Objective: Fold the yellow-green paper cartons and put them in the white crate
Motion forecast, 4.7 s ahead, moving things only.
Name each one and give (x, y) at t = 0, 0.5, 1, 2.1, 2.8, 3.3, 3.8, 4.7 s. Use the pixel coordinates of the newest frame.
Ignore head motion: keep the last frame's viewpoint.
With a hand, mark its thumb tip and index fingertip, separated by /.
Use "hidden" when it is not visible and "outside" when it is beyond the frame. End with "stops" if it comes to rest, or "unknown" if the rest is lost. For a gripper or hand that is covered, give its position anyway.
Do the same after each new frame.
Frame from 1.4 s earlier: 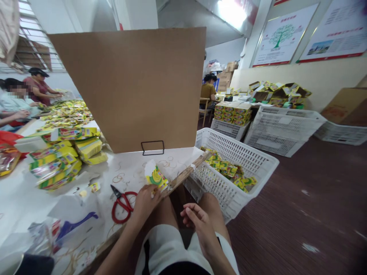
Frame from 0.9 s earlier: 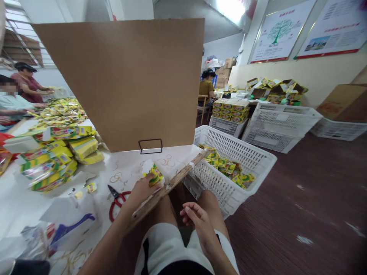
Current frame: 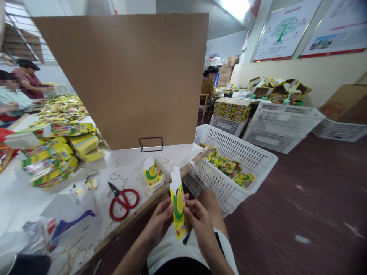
yellow-green paper carton: (178, 206) (180, 206) (180, 221) (182, 222) (184, 227) (225, 144) hidden hidden
yellow-green paper carton: (153, 173) (153, 173) (153, 173) (153, 173) (153, 173) (154, 171) (183, 187) (179, 204)
left hand: (175, 204)/(185, 196) (180, 203)/(179, 194) (179, 221)/(178, 196) (182, 218)/(185, 198) (188, 220)/(188, 202) (162, 184)/(159, 171) (170, 199)/(177, 196) (180, 201)/(184, 198)
right hand: (183, 209)/(183, 205) (184, 208)/(185, 212) (190, 208)/(185, 211) (187, 213)/(184, 201) (187, 207)/(181, 201) (223, 192)/(224, 183) (199, 197)/(190, 197) (185, 208)/(185, 209)

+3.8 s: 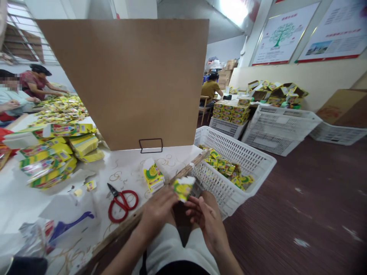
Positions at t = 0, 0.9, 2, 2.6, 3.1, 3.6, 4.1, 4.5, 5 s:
yellow-green paper carton: (183, 189) (179, 206) (185, 223) (184, 223) (187, 229) (241, 140) hidden hidden hidden
yellow-green paper carton: (153, 174) (153, 174) (153, 174) (153, 174) (153, 174) (151, 174) (153, 174) (154, 176) (178, 204)
left hand: (170, 201)/(176, 198) (179, 203)/(183, 200) (185, 221)/(184, 200) (184, 217)/(186, 198) (189, 219)/(187, 205) (156, 183)/(146, 172) (155, 185)/(151, 174) (149, 181)/(152, 177) (170, 206)/(173, 192)
right hand: (198, 199)/(190, 199) (184, 210)/(184, 212) (196, 204)/(195, 191) (186, 212)/(188, 202) (191, 207)/(187, 203) (213, 197)/(216, 189) (198, 201)/(197, 197) (196, 202)/(190, 201) (186, 210)/(184, 207)

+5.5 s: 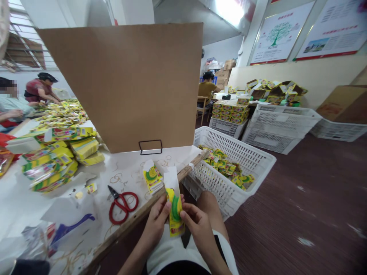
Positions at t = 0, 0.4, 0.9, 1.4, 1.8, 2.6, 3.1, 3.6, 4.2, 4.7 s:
yellow-green paper carton: (174, 205) (179, 203) (183, 227) (182, 223) (183, 226) (187, 230) (241, 167) (248, 181) stops
yellow-green paper carton: (151, 176) (151, 176) (151, 176) (151, 176) (151, 176) (151, 176) (153, 174) (152, 174) (153, 177) (183, 204)
left hand: (171, 202)/(176, 193) (176, 206)/(167, 188) (180, 228)/(176, 203) (180, 223)/(181, 202) (183, 225)/(183, 202) (187, 221)/(188, 202) (164, 187)/(158, 173) (148, 183)/(144, 177) (150, 181)/(154, 178) (173, 208)/(173, 191)
right hand: (181, 211)/(178, 208) (182, 211)/(183, 205) (190, 208)/(187, 215) (185, 214)/(183, 201) (183, 216)/(182, 200) (188, 211)/(184, 203) (233, 192)/(239, 184) (208, 197)/(207, 194) (203, 198)/(196, 197) (192, 205)/(191, 201)

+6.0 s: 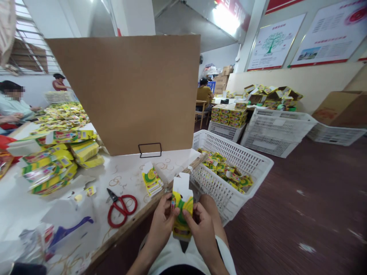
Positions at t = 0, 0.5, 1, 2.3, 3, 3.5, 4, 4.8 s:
yellow-green paper carton: (182, 208) (182, 222) (182, 227) (219, 164) (249, 182) stops
yellow-green paper carton: (151, 177) (151, 177) (151, 177) (150, 176) (151, 177) (151, 176) (194, 197) (178, 210)
left hand: (180, 207)/(177, 196) (181, 231)/(180, 208) (181, 224)/(181, 202) (165, 191)/(160, 178) (152, 187)/(151, 184) (151, 188)/(152, 186) (174, 227)/(185, 220) (174, 213)/(182, 197)
right hand: (183, 211)/(185, 211) (189, 211)/(183, 211) (195, 208)/(186, 207) (213, 196)/(219, 191) (192, 205)/(190, 203) (188, 207)/(186, 206) (192, 205)/(189, 202) (184, 210)/(183, 206)

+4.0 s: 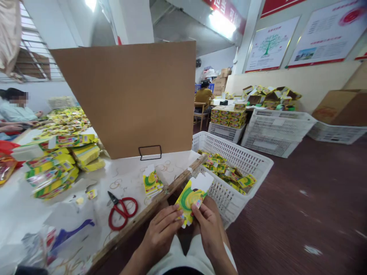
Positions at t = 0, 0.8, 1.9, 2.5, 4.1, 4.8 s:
yellow-green paper carton: (192, 197) (177, 210) (180, 219) (184, 230) (192, 203) hidden
left hand: (174, 227)/(185, 219) (173, 213)/(181, 197) (181, 223)/(177, 200) (182, 235)/(177, 201) (175, 205)/(175, 191) (149, 189)/(152, 189)
right hand: (191, 205)/(189, 203) (183, 211)/(183, 206) (186, 213)/(184, 203) (190, 209)/(187, 197) (206, 198)/(205, 189) (197, 203)/(195, 201)

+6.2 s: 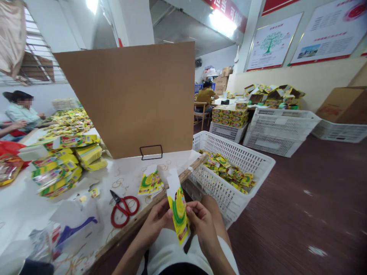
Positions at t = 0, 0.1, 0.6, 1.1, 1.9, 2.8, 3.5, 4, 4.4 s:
yellow-green paper carton: (178, 208) (178, 211) (176, 206) (176, 204) (180, 229) (180, 221) (180, 222) (220, 168) hidden
left hand: (174, 212)/(180, 203) (174, 212)/(182, 201) (175, 204)/(178, 198) (174, 206)/(163, 191) (176, 226)/(175, 200) (177, 220)/(179, 200) (178, 219)/(178, 200) (151, 187)/(146, 178) (144, 189)/(140, 184)
right hand: (185, 209)/(185, 211) (184, 210)/(184, 213) (179, 212)/(180, 213) (185, 208)/(182, 201) (187, 210)/(189, 220) (185, 214)/(183, 200) (185, 213)/(181, 197) (222, 193)/(233, 182) (207, 198)/(202, 195)

